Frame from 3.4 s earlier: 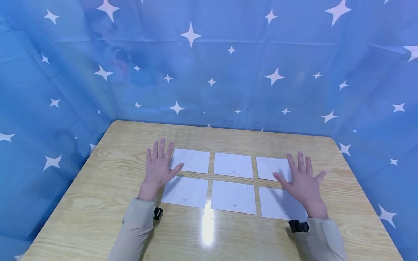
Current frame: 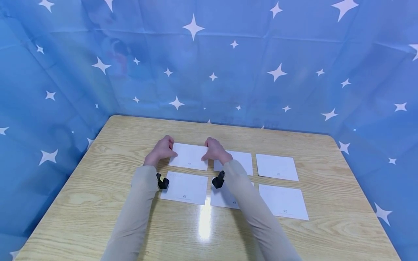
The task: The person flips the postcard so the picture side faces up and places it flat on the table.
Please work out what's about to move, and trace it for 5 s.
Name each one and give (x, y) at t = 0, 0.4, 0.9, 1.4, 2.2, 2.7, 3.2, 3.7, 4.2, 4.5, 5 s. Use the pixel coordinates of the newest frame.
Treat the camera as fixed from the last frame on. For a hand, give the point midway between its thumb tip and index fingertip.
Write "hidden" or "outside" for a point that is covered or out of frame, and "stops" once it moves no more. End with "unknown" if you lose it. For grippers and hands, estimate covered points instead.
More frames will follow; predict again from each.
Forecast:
red postcard with four large characters and white back: (189, 157) (189, 155) (190, 151) (191, 149) (191, 148) (190, 150) (189, 155) stops
left hand: (180, 149) (178, 150) (175, 147) (177, 145) (177, 144) (178, 148) (179, 152) (181, 151) (182, 153) (181, 151) (191, 148)
right hand: (208, 154) (211, 153) (214, 148) (216, 146) (216, 149) (211, 153) (210, 158) (209, 160) (208, 161) (208, 159) (225, 154)

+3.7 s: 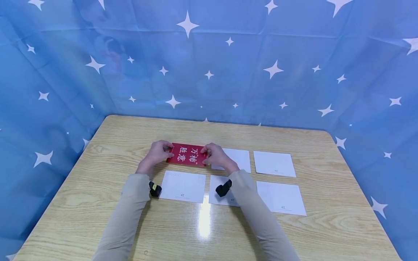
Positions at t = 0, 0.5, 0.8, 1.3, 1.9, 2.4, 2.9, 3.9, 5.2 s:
left hand: (178, 150) (179, 152) (178, 150) (188, 147) (213, 147) (221, 148) (222, 151) (223, 151) (221, 148)
right hand: (206, 158) (206, 160) (205, 157) (222, 152) (243, 149) (249, 152) (248, 154) (248, 154) (258, 155)

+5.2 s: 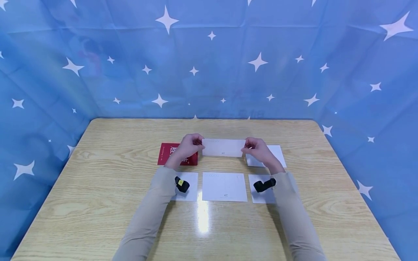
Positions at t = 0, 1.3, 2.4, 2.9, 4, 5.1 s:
left hand: (210, 144) (211, 151) (214, 153) (217, 151) (252, 146) (254, 150)
right hand: (247, 149) (244, 155) (240, 157) (245, 152) (282, 147) (282, 151)

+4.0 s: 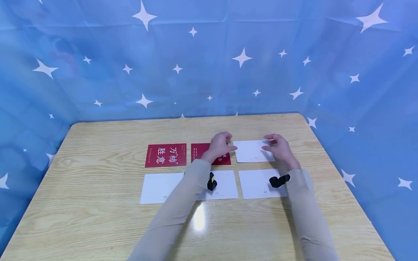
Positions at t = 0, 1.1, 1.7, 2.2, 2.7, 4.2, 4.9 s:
left hand: (240, 143) (242, 146) (243, 144) (244, 145) (245, 145) (246, 149) (245, 153)
right hand: (269, 142) (270, 146) (275, 147) (282, 148) (282, 144) (276, 153) (275, 154)

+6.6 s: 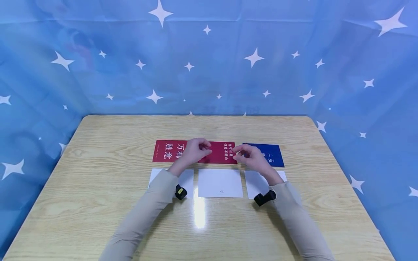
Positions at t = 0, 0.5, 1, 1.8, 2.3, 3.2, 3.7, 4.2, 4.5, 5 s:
white postcard with dark Chinese text: (171, 183) (171, 183) (171, 183) (171, 183) (171, 183) (169, 182) (165, 177) (164, 179) (165, 181) (167, 182)
left hand: (216, 149) (192, 156) (176, 164) (159, 174) (158, 176) (154, 179) (150, 177) (147, 181) (149, 181) (151, 183)
right hand: (239, 154) (222, 159) (202, 168) (191, 177) (191, 178) (194, 179) (194, 176) (192, 179) (193, 181) (191, 183)

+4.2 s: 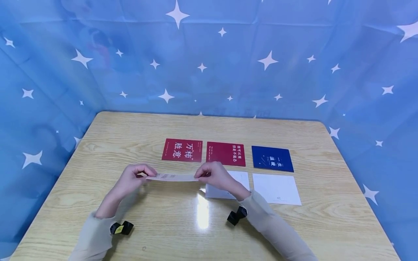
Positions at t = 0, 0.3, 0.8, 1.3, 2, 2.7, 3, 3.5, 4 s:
left hand: (157, 179) (159, 179) (161, 181) (161, 179) (162, 180) (174, 174) (187, 171) (211, 175) (216, 176)
right hand: (201, 179) (202, 181) (200, 183) (199, 184) (198, 185) (211, 175) (222, 173) (234, 175) (243, 177)

